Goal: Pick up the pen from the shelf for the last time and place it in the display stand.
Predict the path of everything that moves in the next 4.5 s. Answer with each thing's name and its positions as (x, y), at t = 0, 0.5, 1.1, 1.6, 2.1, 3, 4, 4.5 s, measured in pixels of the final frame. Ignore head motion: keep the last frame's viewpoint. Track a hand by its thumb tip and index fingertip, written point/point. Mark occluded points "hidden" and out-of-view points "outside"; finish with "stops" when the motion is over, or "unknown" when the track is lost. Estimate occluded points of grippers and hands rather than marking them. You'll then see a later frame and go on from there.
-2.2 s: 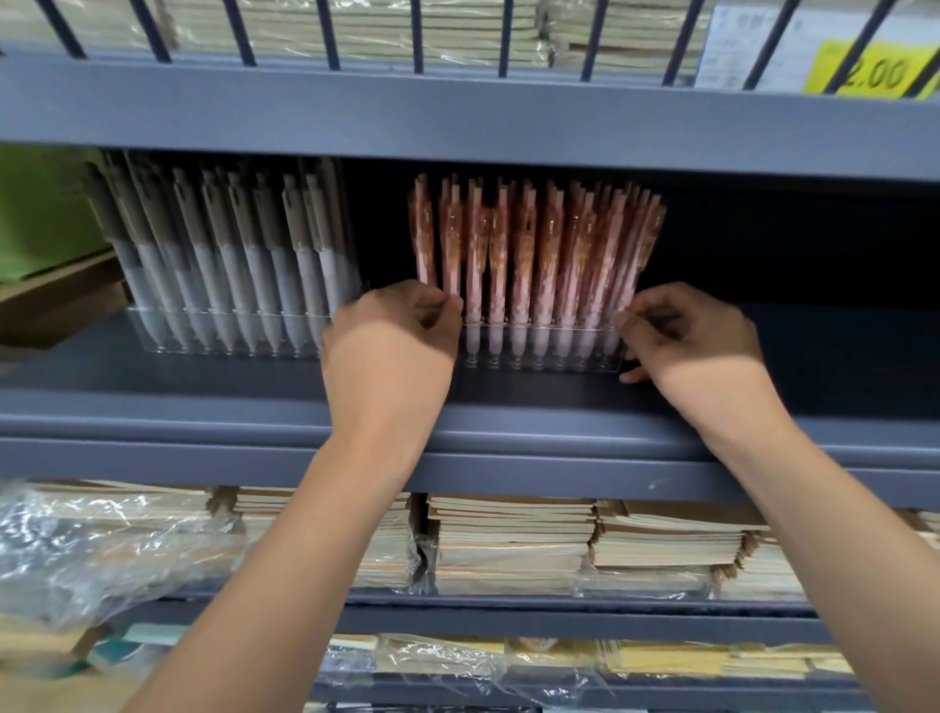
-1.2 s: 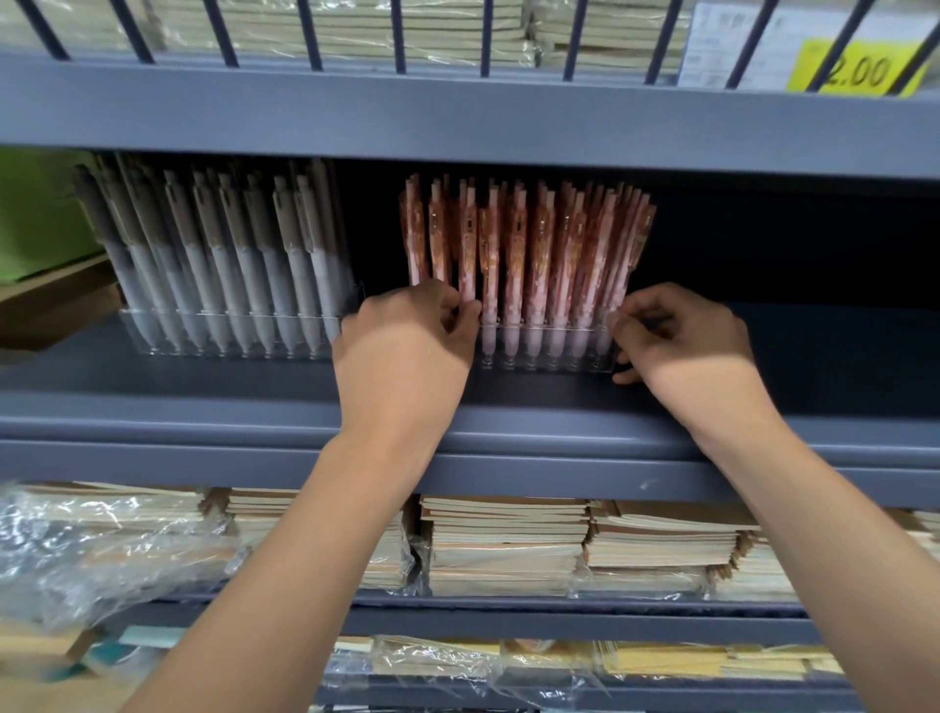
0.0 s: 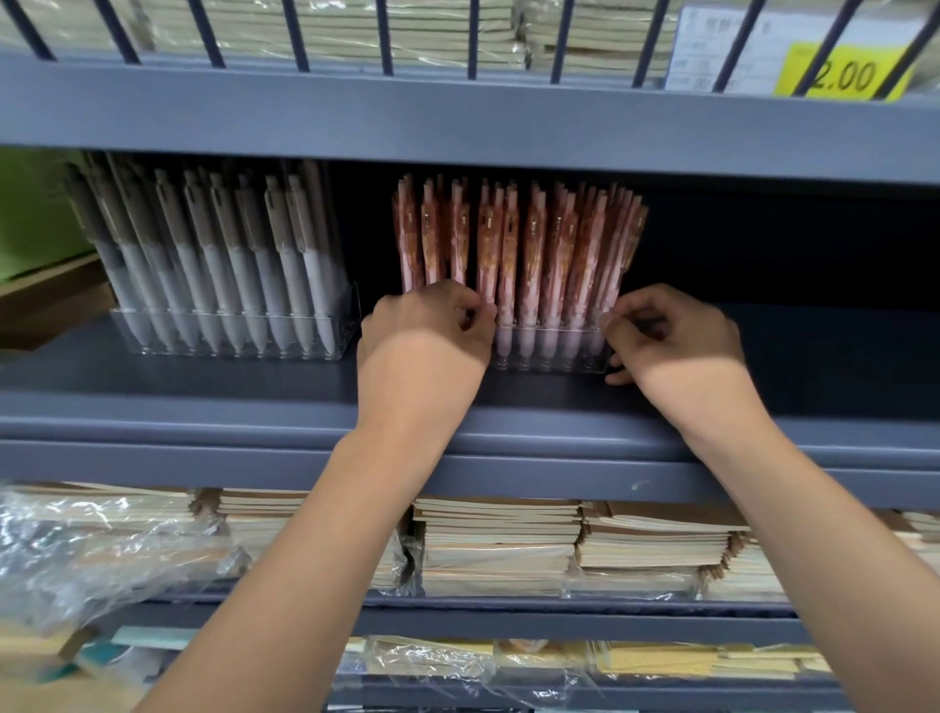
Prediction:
left hand: (486, 296)/(485, 300) (492, 293)/(478, 298) (487, 294)/(484, 292) (488, 292)/(485, 292) (491, 285)/(480, 275) (575, 291)/(556, 257) (545, 286)/(538, 290) (557, 282)/(544, 297)

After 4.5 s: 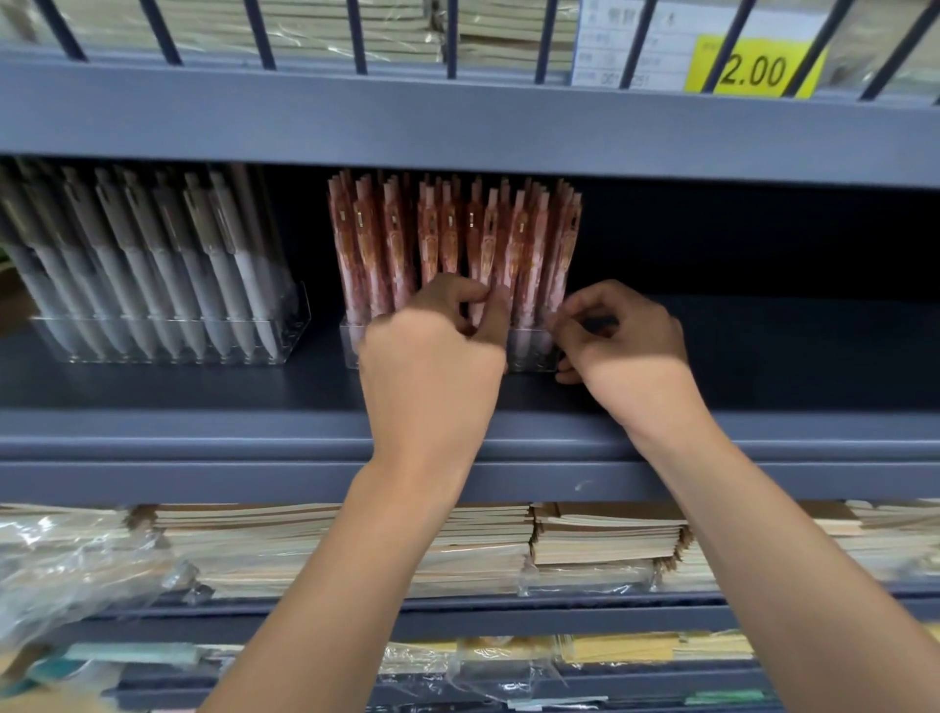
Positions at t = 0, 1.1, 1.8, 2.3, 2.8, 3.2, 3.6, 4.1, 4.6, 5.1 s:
left hand: (497, 281)/(488, 296) (529, 292)/(538, 297) (536, 287)/(534, 282) (529, 288)/(529, 303) (482, 307)/(496, 324) (132, 411)/(158, 411) (24, 335)/(16, 320) (51, 309)/(62, 300) (46, 294)/(50, 296) (58, 297)/(62, 297)
right hand: (553, 314)/(553, 310) (561, 319)/(555, 315) (561, 319)/(555, 315) (563, 319)/(554, 315) (608, 313)/(584, 307) (416, 413)/(401, 390) (209, 344)/(274, 310) (245, 298)/(264, 299) (272, 297)/(286, 300) (278, 307)/(274, 306)

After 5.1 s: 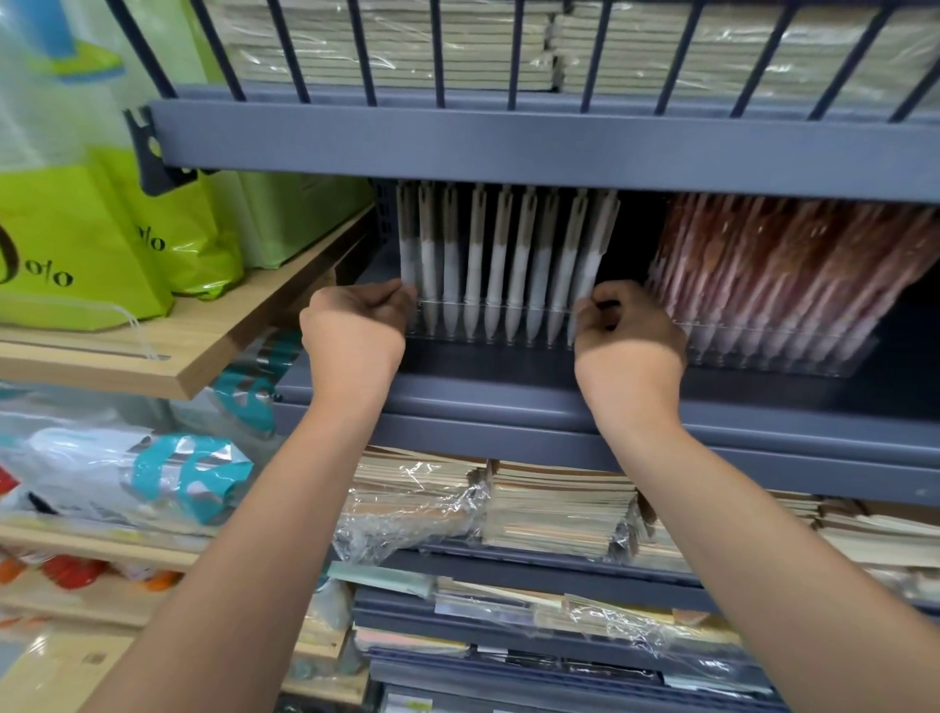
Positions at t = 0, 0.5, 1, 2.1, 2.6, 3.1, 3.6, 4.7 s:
left hand: (407, 284)/(398, 283) (432, 287)/(429, 284) (526, 269)/(516, 282) (547, 264)/(537, 288) (551, 263)/(537, 267) (482, 262)/(466, 273) (473, 267)/(466, 272) (466, 271)/(465, 278)

